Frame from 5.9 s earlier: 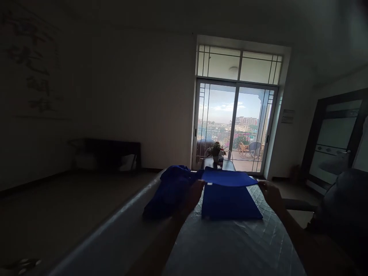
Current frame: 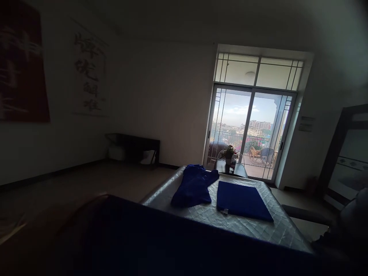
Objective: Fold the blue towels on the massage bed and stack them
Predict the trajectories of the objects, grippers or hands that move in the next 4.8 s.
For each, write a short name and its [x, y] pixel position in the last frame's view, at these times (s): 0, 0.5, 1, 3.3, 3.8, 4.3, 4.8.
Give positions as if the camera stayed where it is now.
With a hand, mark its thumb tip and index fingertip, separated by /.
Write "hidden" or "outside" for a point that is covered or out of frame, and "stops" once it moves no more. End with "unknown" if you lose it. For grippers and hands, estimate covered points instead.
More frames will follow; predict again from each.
blue towel with white tag: hidden [218, 256] [219, 247] [222, 260] stops

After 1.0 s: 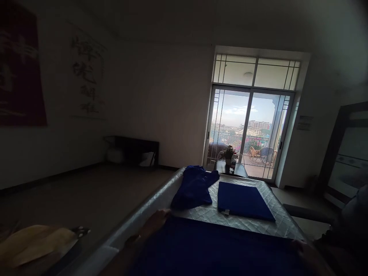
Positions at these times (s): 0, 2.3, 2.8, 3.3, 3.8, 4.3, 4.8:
blue towel with white tag: [221, 248] [225, 262] stops

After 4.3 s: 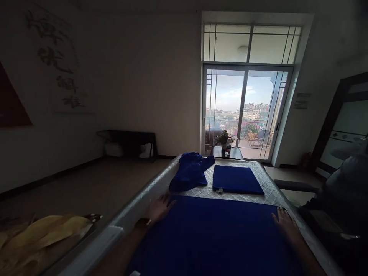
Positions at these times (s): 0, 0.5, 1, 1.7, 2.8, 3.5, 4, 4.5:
left hand: [176, 200]/[173, 194] [228, 211]/[225, 202] [183, 202]/[180, 194] [176, 200]/[175, 193] [175, 200]/[174, 193] [209, 215]/[210, 205] [201, 215]/[201, 204] [167, 236]/[170, 221]

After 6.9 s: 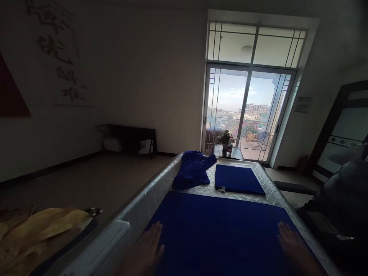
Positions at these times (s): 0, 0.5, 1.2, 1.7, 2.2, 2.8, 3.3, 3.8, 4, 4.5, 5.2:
left hand: [164, 247]/[165, 228] [221, 218]/[218, 203] [188, 198]/[181, 190] [182, 197]/[177, 189] stops
right hand: [279, 241]/[274, 229] [221, 214]/[224, 204] [232, 210]/[236, 202] [263, 215]/[264, 207] [277, 216]/[278, 210] [236, 215]/[236, 205] [242, 211]/[244, 202] [275, 214]/[279, 208] [276, 214]/[279, 208] [235, 219]/[236, 207] [276, 215]/[279, 209]

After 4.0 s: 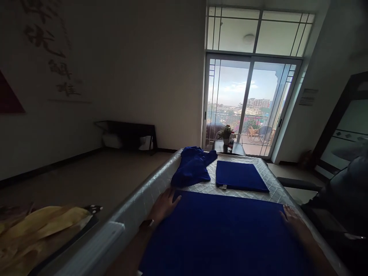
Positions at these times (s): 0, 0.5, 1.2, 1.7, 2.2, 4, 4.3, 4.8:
right hand: [281, 213]/[284, 207] [237, 220]/[238, 207] [280, 214]/[284, 207] [252, 211]/[251, 201] [225, 209]/[230, 199] [278, 212]/[282, 206] stops

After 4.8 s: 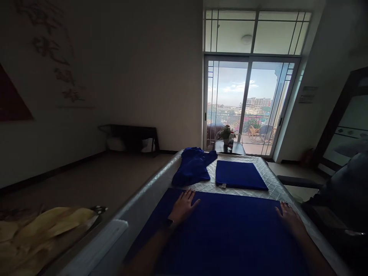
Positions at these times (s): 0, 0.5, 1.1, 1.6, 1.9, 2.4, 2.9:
left hand: [201, 200]/[196, 191] [185, 196]/[179, 187] [183, 195]/[181, 188] [180, 193]/[179, 188] [180, 192]/[177, 187] [231, 207]/[230, 198] [186, 196]/[183, 188]
right hand: [277, 209]/[282, 203] [278, 209]/[279, 202] [225, 207]/[227, 197] [277, 211]/[277, 203] [279, 208]/[279, 201] [228, 208]/[226, 197] [263, 208]/[264, 200]

